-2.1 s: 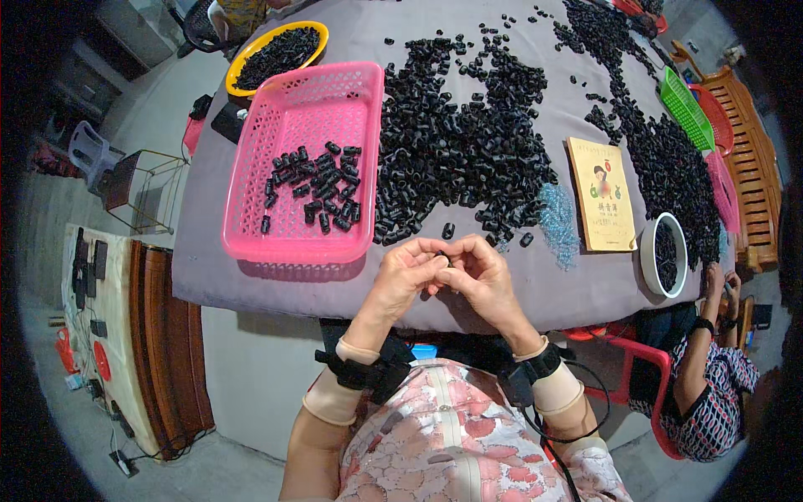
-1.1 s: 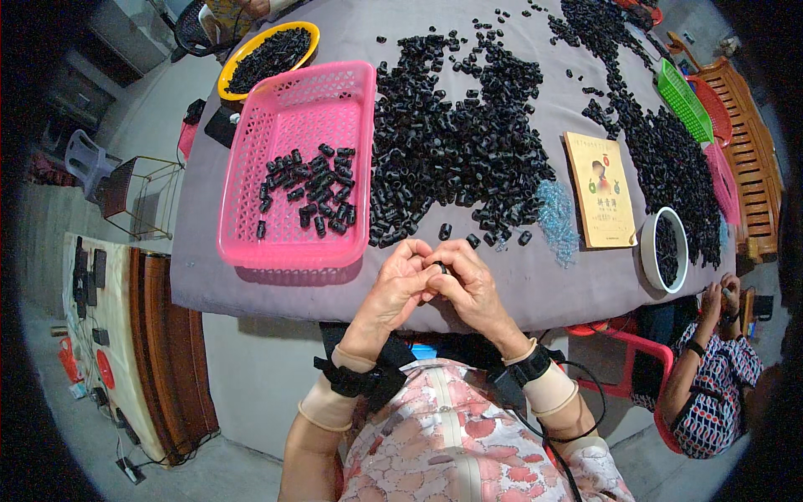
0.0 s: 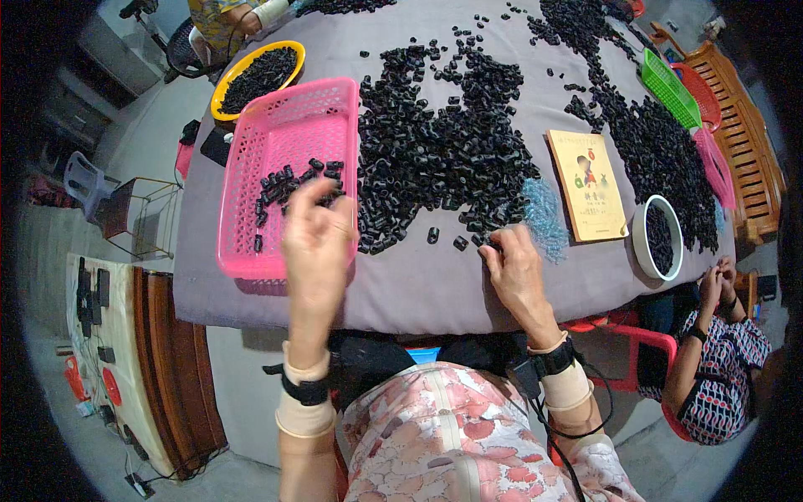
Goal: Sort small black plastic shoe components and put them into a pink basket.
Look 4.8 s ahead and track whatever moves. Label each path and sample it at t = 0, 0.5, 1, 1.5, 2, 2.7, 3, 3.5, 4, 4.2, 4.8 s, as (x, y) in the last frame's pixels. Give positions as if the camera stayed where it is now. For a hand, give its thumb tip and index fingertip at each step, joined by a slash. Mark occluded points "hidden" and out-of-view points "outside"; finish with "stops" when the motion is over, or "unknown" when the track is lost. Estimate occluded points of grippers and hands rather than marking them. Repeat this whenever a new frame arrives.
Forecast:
small black plastic shell: (460, 242) (460, 242) (459, 245) (452, 251) (449, 259) (432, 253) (430, 251) stops
left hand: (348, 200)/(334, 181) (460, 266)/(458, 258) (459, 250)/(458, 237) (452, 258)/(449, 245) (448, 267)/(450, 250) (425, 253)/(430, 244) (424, 254)/(430, 245) (424, 253)/(431, 244) (416, 246)/(424, 240) stops
right hand: (488, 247)/(497, 239) (490, 251)/(495, 242) (482, 252)/(489, 242) (484, 252)/(484, 241) (469, 253)/(464, 248) (447, 260)/(439, 251) (439, 255)/(436, 249) (442, 254)/(440, 252) (434, 259)/(427, 244) (437, 251)/(432, 243) (439, 254)/(436, 247)

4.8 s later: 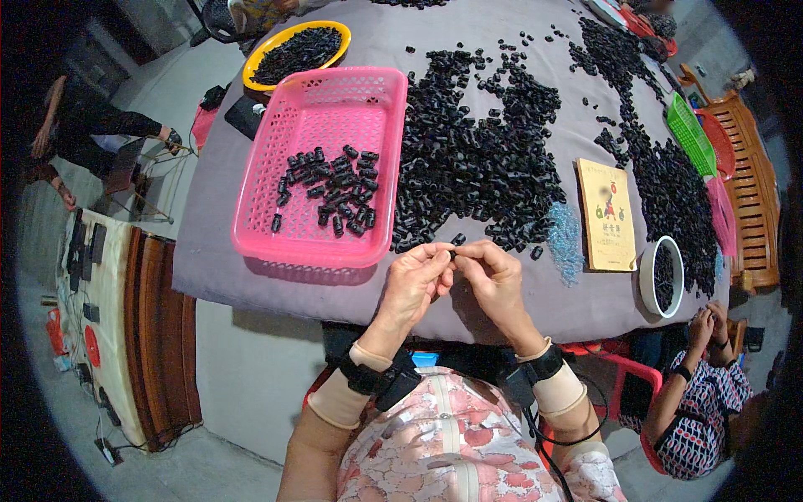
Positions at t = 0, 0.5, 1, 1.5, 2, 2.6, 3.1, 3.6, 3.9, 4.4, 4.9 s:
small black plastic insert: hidden hidden hidden hidden hidden hidden hidden hidden (473, 253) (461, 260) (461, 267)
right hand: (462, 262)/(460, 255) (465, 259)/(465, 255) (464, 260)/(466, 258) (465, 260)/(465, 260) (465, 262)/(464, 257) (477, 214)/(478, 208) (463, 224)/(467, 215) (474, 240)/(471, 231) (476, 255)/(472, 245) (464, 266)/(462, 256) (457, 272)/(463, 267)

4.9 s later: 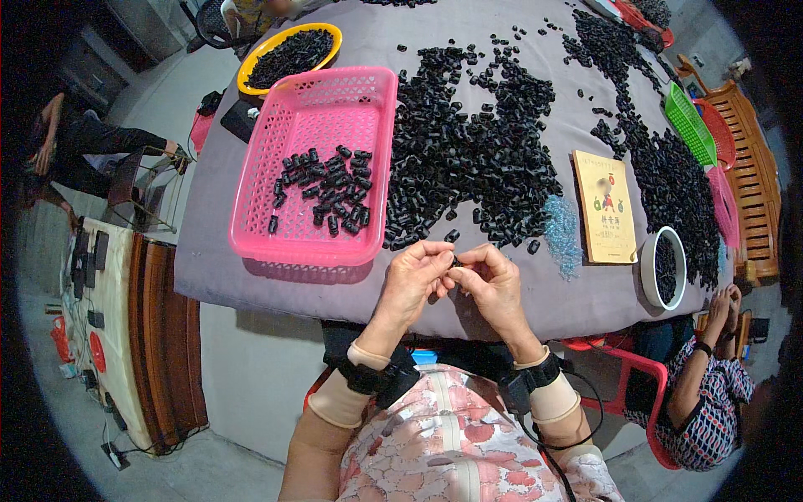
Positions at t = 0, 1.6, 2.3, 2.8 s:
small black plastic shell: (453, 261) (454, 274) (436, 274) hidden
small black plastic insert: (458, 264) (456, 275) (438, 277) hidden
left hand: (447, 254)/(451, 247) (446, 273)/(439, 261) (431, 260)/(433, 253) (319, 172)/(317, 171)
right hand: (454, 268)/(460, 263) (445, 281)/(442, 272) (508, 262)/(516, 255) (503, 262)/(509, 256)

